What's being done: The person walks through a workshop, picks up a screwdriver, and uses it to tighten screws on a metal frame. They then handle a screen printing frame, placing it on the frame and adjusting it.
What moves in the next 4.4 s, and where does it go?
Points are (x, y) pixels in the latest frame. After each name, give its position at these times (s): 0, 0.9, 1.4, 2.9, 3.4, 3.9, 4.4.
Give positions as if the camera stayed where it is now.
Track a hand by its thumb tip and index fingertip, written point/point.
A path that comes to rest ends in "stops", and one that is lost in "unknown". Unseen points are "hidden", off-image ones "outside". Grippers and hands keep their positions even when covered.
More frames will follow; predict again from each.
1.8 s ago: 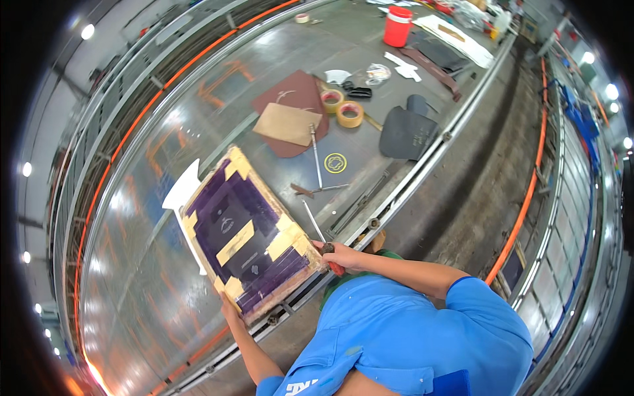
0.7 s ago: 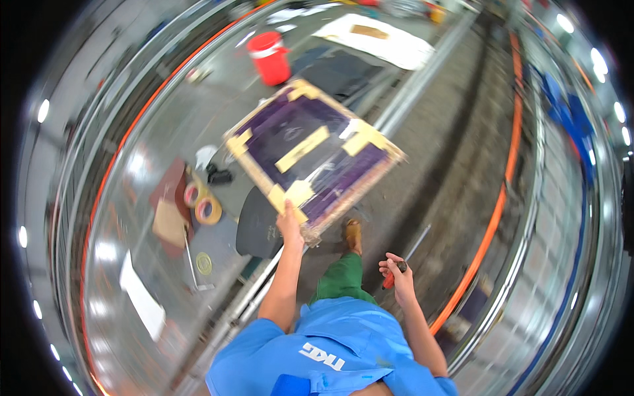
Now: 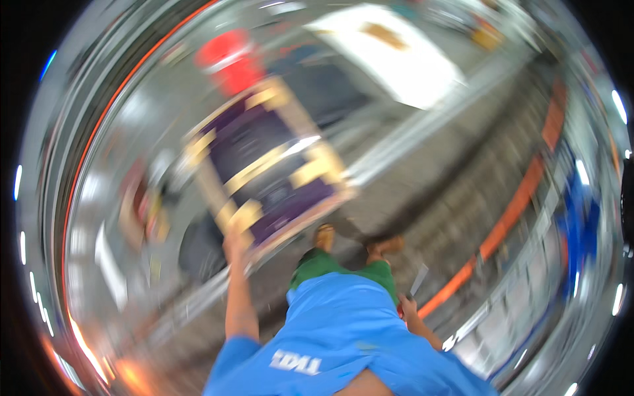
screwdriver with red and black handle: (413, 289) (488, 169) (485, 174) (522, 109) (539, 78) (544, 63) (546, 61)
left hand: (236, 223)/(243, 224) (372, 70)/(363, 58) (513, 87)/(514, 85) (509, 63)/(507, 63) (511, 59)/(509, 60) (512, 46)/(510, 46) (518, 44)/(517, 44)
right hand: (400, 294)/(399, 296) (485, 169)/(482, 172) (482, 168)/(480, 176) (521, 105)/(520, 111) (538, 76)/(537, 78) (544, 63)/(544, 65) (546, 64)/(547, 64)

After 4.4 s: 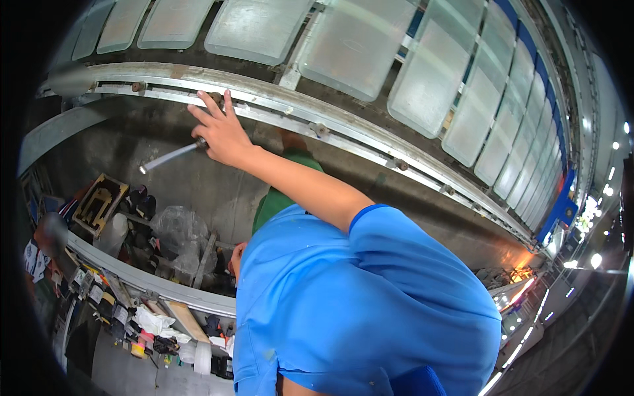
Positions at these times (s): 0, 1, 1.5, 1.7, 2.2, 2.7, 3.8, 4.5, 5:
screwdriver with red and black handle: (186, 149) (232, 196) (246, 189) (246, 162) (187, 139) hidden (113, 184) stops
left hand: (245, 247)/(246, 245) (247, 200)/(251, 202) (244, 177)/(247, 178) (238, 178)/(241, 178) (190, 218)/(194, 218) (201, 301)/(202, 300) (217, 317)/(218, 302) (220, 315)/(222, 301) (180, 337)/(181, 324)
right hand: (210, 145)/(199, 136) (244, 169)/(236, 169) (247, 162)/(237, 163) (238, 154)/(228, 153) (196, 151)/(193, 150) (172, 137)/(174, 132) (120, 185)/(121, 183) (116, 186)/(117, 183) (114, 181)/(114, 178)

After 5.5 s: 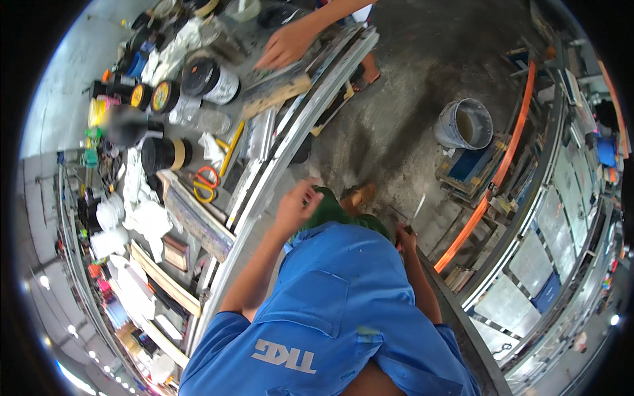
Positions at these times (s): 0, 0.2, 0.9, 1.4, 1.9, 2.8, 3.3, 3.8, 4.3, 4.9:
screwdriver with red and black handle: (412, 222) (409, 239) (433, 202) (447, 178) (459, 172) (481, 71) (484, 57) outside outside outside
left hand: (319, 197)/(315, 185) (340, 193)/(341, 183) (386, 100)/(382, 102) (411, 86)/(406, 85) (458, 72)/(455, 73) (418, 18)/(413, 19) (414, 20)/(412, 24) (428, 29)/(427, 33) outside outside
right hand: (396, 227)/(396, 224) (396, 242)/(397, 240) (426, 201)/(427, 202) (443, 179)/(439, 183) (454, 169)/(450, 174) (474, 66)/(472, 70) (482, 58)/(482, 61) outside outside outside

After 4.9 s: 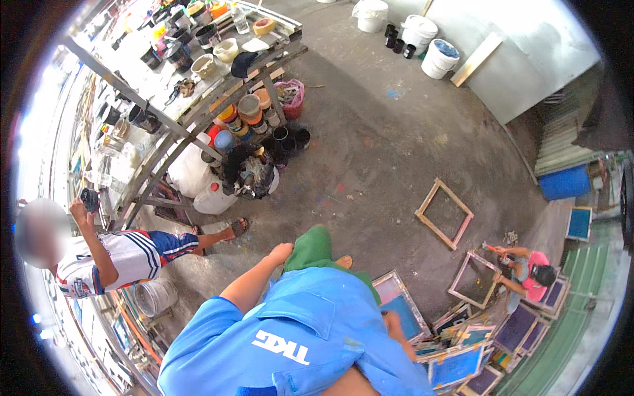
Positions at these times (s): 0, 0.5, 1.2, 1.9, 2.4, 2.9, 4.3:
screwdriver with red and black handle: (381, 259) (437, 170) (417, 106) (369, 24) (364, 22) outside outside
left hand: (292, 253)/(290, 252) (302, 216)/(298, 221) (326, 107)/(323, 111) (313, 52)/(312, 54) (290, 23)/(290, 26) (264, 3)/(263, 5) outside
right hand: (377, 317)/(380, 313) (425, 164)/(424, 165) (420, 114)/(421, 119) (368, 26)/(368, 28) (364, 23)/(364, 26) outside outside

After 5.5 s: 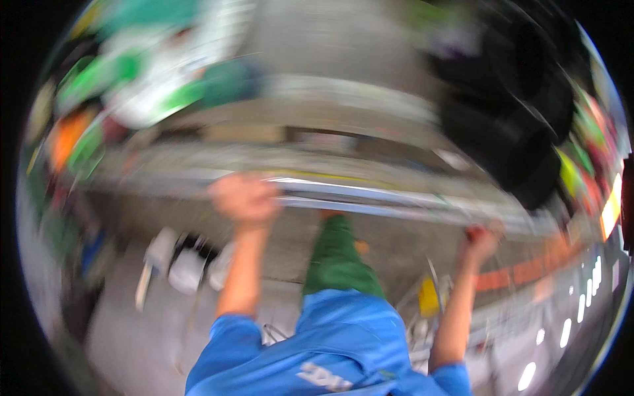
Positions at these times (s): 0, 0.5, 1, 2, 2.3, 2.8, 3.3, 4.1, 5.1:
screwdriver with red and black handle: (477, 234) (475, 206) (451, 195) (487, 227) (501, 234) (529, 228) (548, 223) (554, 217) (577, 206)
left hand: (257, 175)/(259, 188) (198, 167)/(203, 182) (234, 148)/(236, 152) (506, 217)/(507, 212) (547, 214)/(547, 210) (578, 182)/(575, 179) (574, 179)/(571, 178) (589, 190)/(588, 189) (585, 188)/(584, 187)
right hand: (496, 217)/(486, 217) (476, 194)/(464, 193) (443, 198)/(440, 195) (477, 227)/(474, 225) (500, 229)/(497, 228) (505, 234)/(502, 233) (548, 222)/(546, 220) (555, 216)/(553, 214) (577, 205)/(577, 203)

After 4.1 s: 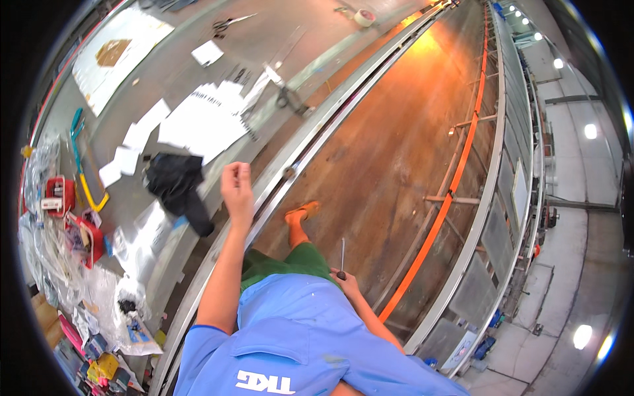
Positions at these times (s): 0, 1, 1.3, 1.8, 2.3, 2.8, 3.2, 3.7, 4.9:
screwdriver with red and black handle: (342, 268) (403, 107) (382, 77) (442, 80) (448, 82) (457, 51) (458, 46) (454, 36) (449, 28)
left hand: (239, 169)/(240, 171) (274, 143)/(268, 153) (346, 65)/(344, 69) (422, 61)/(419, 58) (419, 34)/(414, 33) (445, 46)/(444, 49) (453, 45)/(453, 47) (453, 38)/(453, 40) (449, 27)/(447, 28)
right hand: (332, 274)/(334, 269) (395, 109)/(393, 105) (383, 79)/(385, 76) (435, 79)/(435, 79) (444, 82)/(443, 85) (451, 51)/(449, 51) (454, 46)/(453, 47) (456, 38)/(454, 40) (450, 28)/(450, 29)

